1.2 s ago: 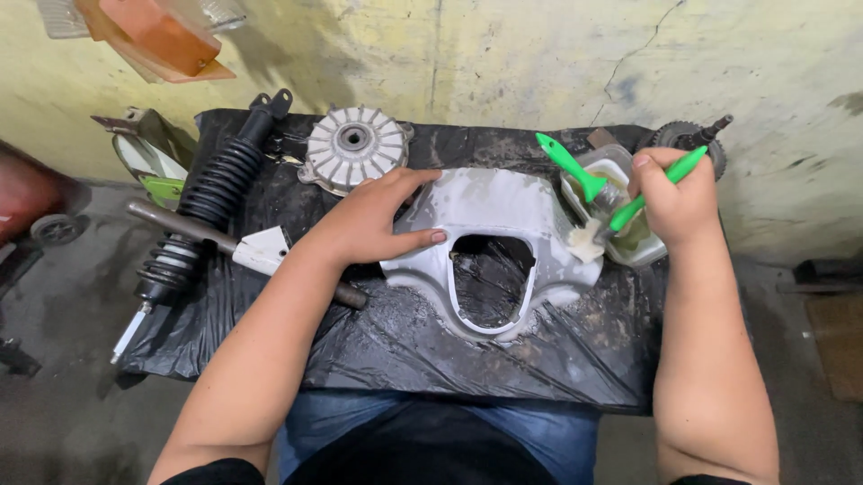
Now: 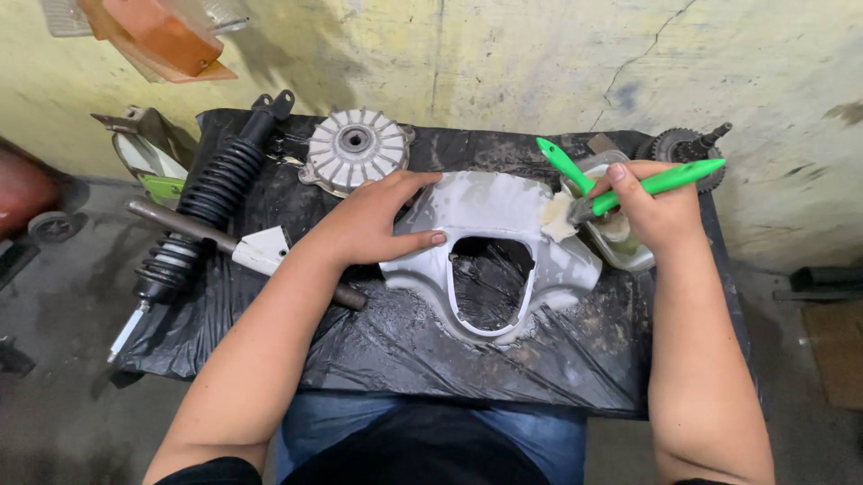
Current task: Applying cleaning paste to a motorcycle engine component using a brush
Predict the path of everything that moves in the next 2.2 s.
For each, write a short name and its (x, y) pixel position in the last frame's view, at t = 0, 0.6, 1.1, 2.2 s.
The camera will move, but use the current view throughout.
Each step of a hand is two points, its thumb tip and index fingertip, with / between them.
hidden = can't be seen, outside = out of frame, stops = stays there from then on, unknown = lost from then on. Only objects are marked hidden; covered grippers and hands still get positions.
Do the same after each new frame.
right hand: (611, 167)/(595, 192) (609, 170)/(597, 206) (613, 159)/(599, 190) (605, 172)/(593, 211)

